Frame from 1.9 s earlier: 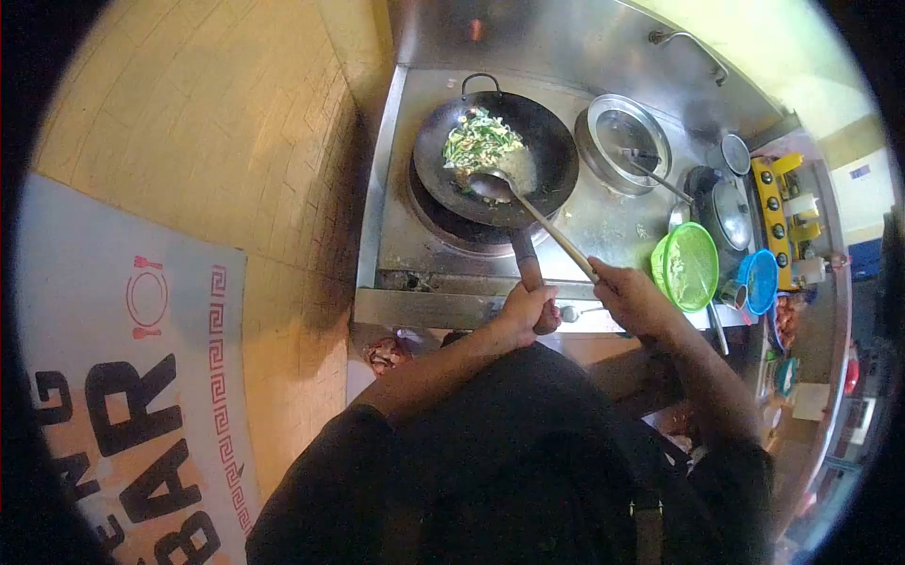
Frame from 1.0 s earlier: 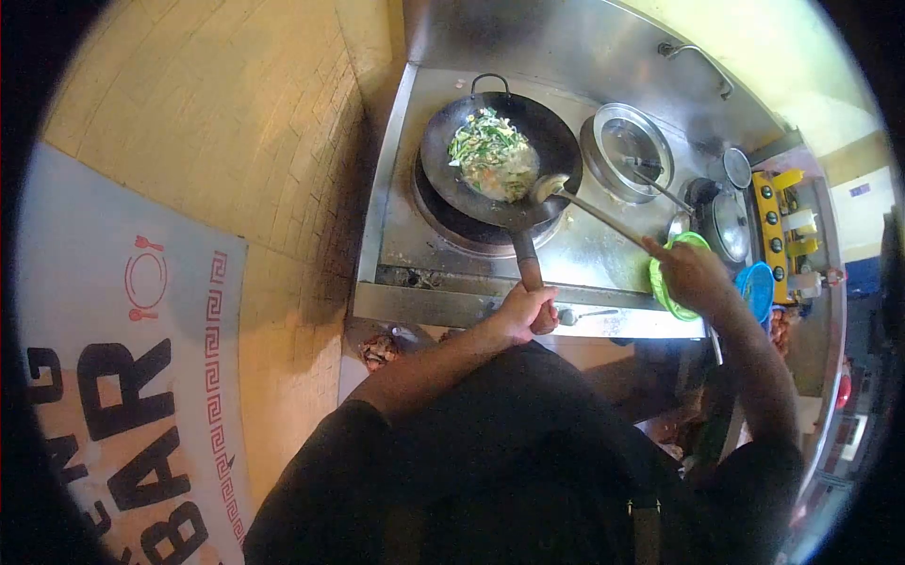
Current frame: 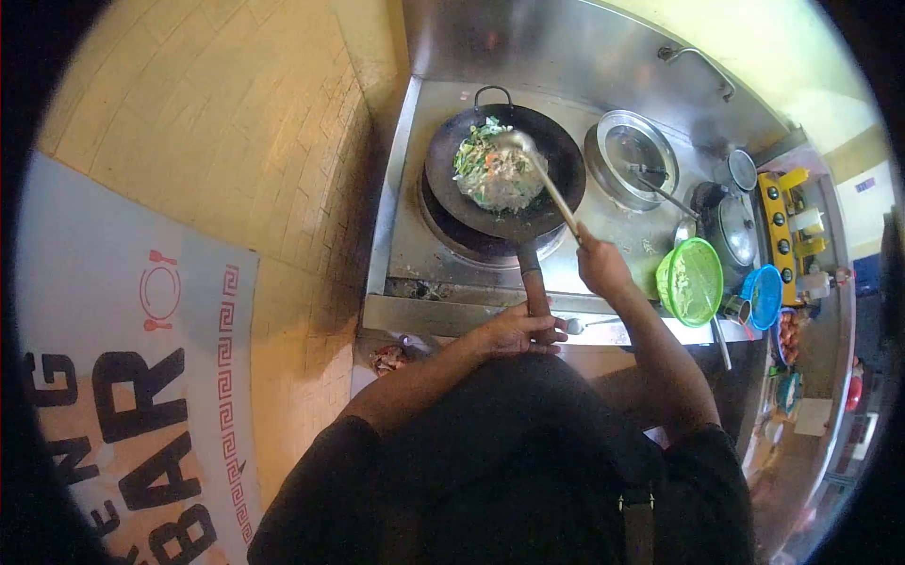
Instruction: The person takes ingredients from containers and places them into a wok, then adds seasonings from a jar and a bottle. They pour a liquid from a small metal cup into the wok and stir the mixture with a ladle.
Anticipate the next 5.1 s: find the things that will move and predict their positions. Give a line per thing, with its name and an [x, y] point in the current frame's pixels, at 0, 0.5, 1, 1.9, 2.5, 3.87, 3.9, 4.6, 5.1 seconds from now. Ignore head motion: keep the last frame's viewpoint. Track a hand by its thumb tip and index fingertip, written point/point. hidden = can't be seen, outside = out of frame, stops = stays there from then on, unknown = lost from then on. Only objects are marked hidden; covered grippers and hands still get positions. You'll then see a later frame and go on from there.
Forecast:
black wok with wooden handle: [505, 172] [504, 173] [505, 172] [505, 172] [505, 172] [508, 169] [468, 156] [507, 173] [507, 173]
long metal ladle with wooden grip: [553, 191] [530, 159] [542, 192] [529, 196] [536, 188] [556, 218] [556, 219] hidden hidden
left hand: [550, 319]/[553, 302] [552, 319]/[554, 304] [555, 318]/[556, 310] [554, 310]/[554, 310] [552, 300]/[554, 311] [565, 303]/[561, 309] [562, 302]/[559, 307] [526, 457]/[528, 444] [539, 536]/[546, 526]
right hand: [583, 250]/[580, 225] [563, 219]/[558, 193] [582, 232]/[575, 207] [573, 268]/[565, 233] [574, 235]/[567, 209] [600, 278]/[590, 260] [592, 276]/[583, 255] outside outside

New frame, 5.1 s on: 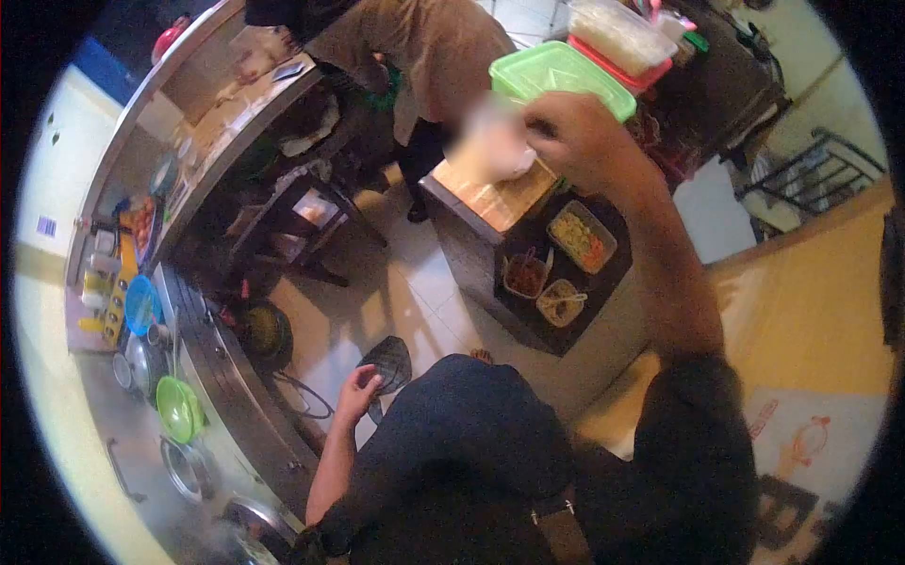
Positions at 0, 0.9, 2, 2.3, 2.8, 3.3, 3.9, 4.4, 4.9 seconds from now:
long metal ladle with wooden grip: hidden hidden hidden [246, 520] [246, 520] [240, 525] [230, 532] [217, 522] [213, 520]
left hand: [377, 379]/[371, 369] [370, 455]/[367, 453] [374, 466]/[374, 466] [366, 486]/[371, 485] [462, 528]/[465, 523] [291, 537]/[293, 530] [235, 514]/[239, 512] stops
right hand: [538, 136]/[535, 128] [502, 168]/[503, 159] [474, 115]/[500, 115] [210, 424]/[217, 414] [250, 559]/[250, 558] [235, 509]/[228, 510] [211, 516]/[214, 519] [202, 506]/[203, 511] [190, 507]/[195, 511]

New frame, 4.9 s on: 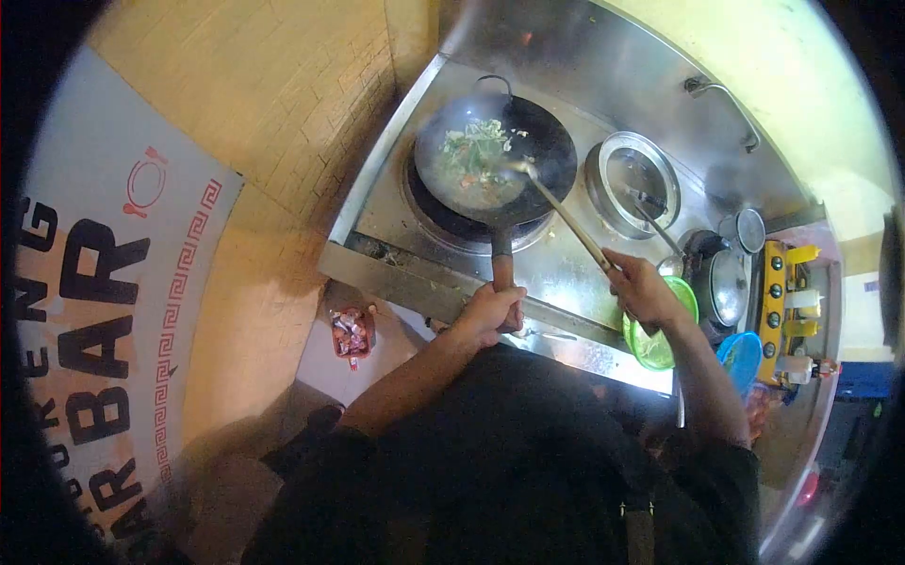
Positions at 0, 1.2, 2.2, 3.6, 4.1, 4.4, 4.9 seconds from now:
long metal ladle with wooden grip: [566, 216] [554, 231] [540, 233] [515, 235] stops
small metal cup: [706, 369] [706, 369] [706, 369] [706, 369] [706, 369] [707, 369] [734, 316]
pink plastic spoon: hidden hidden hidden [709, 387] [715, 385] [713, 383] [740, 321]
left hand: [523, 291]/[518, 294] [519, 288]/[519, 291] [509, 296]/[520, 294] [464, 337]/[464, 342] [708, 397]/[704, 388] [703, 377]/[687, 373] [724, 319]/[703, 313]
right hand: [609, 272]/[601, 250] [593, 269]/[585, 252] [579, 275]/[571, 256] [711, 397]/[710, 399] [718, 397]/[717, 393] [713, 395]/[711, 390] [745, 338]/[741, 331]

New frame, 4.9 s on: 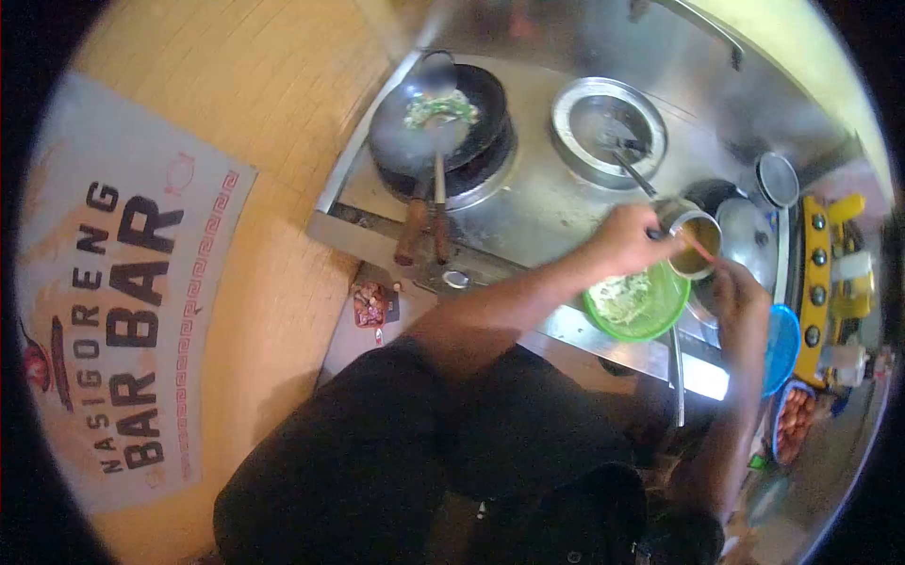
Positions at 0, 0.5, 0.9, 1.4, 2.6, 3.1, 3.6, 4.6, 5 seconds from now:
long metal ladle with wooden grip: [440, 181] [440, 181] [440, 181] [440, 181] [440, 181] [440, 181] [440, 181] [437, 147] [437, 139]
small metal cup: [687, 240] [386, 117] [384, 103] [388, 101] [492, 140] [720, 346] stops
pink plastic spoon: [700, 249] [366, 100] [358, 95] [352, 82] [484, 179] [721, 379] [721, 379] hidden hidden
left hand: [676, 247]/[645, 242] [377, 132]/[366, 137] [375, 118]/[363, 119] [380, 115]/[366, 117] [475, 151]/[475, 169] [713, 350]/[698, 344] [585, 403]/[583, 394] [390, 267]/[398, 276] [431, 222]/[432, 229]
right hand: [718, 278]/[713, 268] [408, 109]/[401, 104] [397, 103]/[387, 95] [396, 90]/[384, 82] [599, 305]/[622, 280] [660, 521]/[677, 514] [618, 353]/[631, 319] [437, 190]/[448, 170] [441, 182]/[452, 171]

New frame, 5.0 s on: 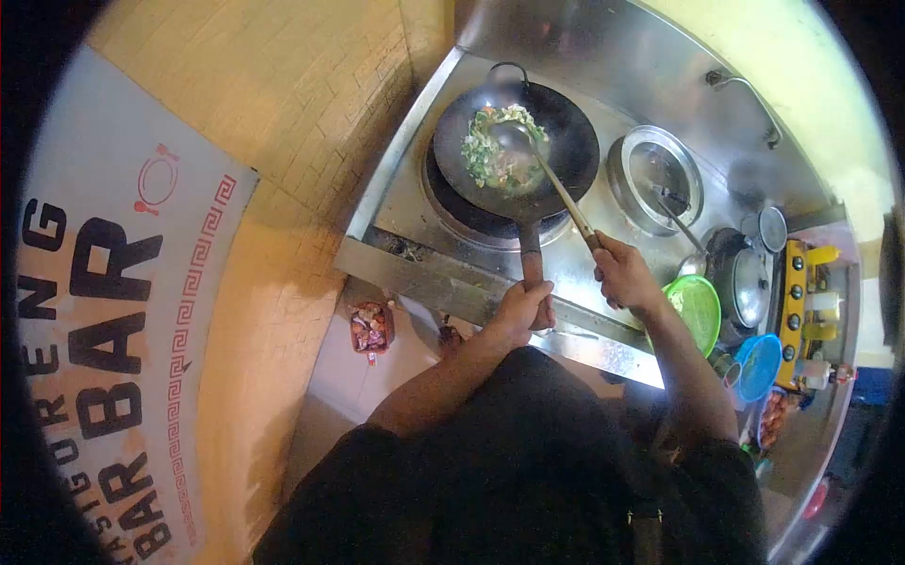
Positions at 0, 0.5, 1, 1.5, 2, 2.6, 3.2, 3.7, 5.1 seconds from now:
long metal ladle with wooden grip: [560, 191] [551, 208] [553, 207] [543, 197] [540, 157] [587, 225] [550, 195] [582, 202] [551, 198]
left hand: [551, 284]/[548, 290] [547, 284]/[544, 293] [543, 287]/[538, 293] [540, 286]/[534, 294] [534, 285]/[530, 294] [538, 289]/[534, 293] [525, 284]/[522, 289] [528, 288]/[525, 290] [540, 288]/[534, 295]
right hand: [596, 255]/[591, 237] [592, 260]/[587, 237] [593, 268]/[589, 244] [583, 257]/[577, 227] [577, 216]/[572, 186] [634, 288]/[628, 255] [592, 247]/[584, 224] [632, 258]/[624, 231] [605, 272]/[598, 243]

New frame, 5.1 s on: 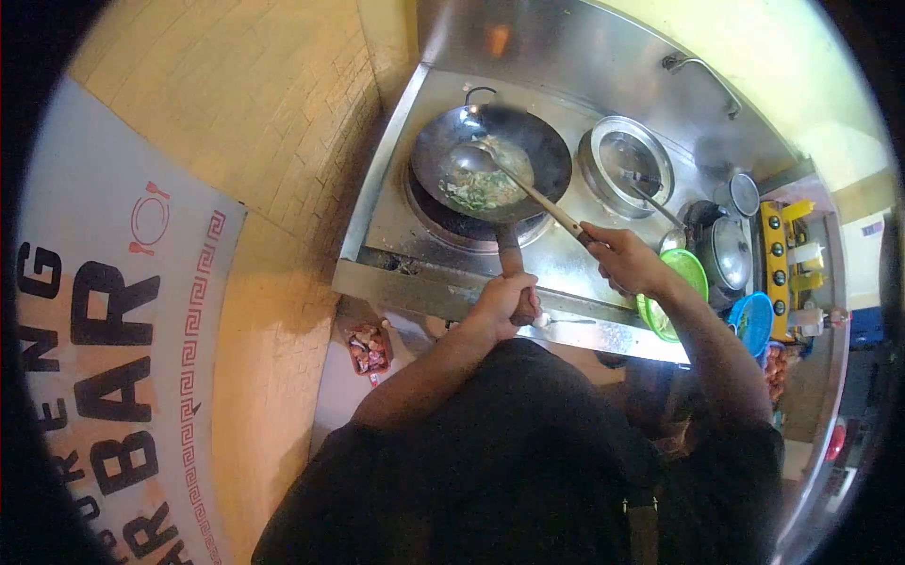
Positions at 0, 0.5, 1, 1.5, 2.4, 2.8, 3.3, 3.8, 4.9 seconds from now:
long metal ladle with wooden grip: [534, 195] [553, 177] [531, 215] [566, 217] [507, 195] [512, 192] [463, 181] [524, 210] [546, 192]
handful of shredded cabbage: hidden hidden hidden hidden [671, 309] [717, 276] [516, 168] hidden hidden
left hand: [537, 279]/[532, 287] [526, 283]/[522, 286] [524, 283]/[521, 285] [551, 255]/[549, 251] [500, 219]/[502, 219] [514, 229]/[497, 209] [469, 229]/[437, 202] [546, 257]/[510, 221] [514, 279]/[511, 280]
right hand: [595, 254]/[584, 230] [603, 233]/[595, 210] [587, 260]/[577, 235] [602, 276]/[589, 247] [670, 307]/[672, 306] [713, 277]/[712, 277] [522, 160]/[521, 147] [554, 266]/[546, 252] [596, 234]/[582, 228]

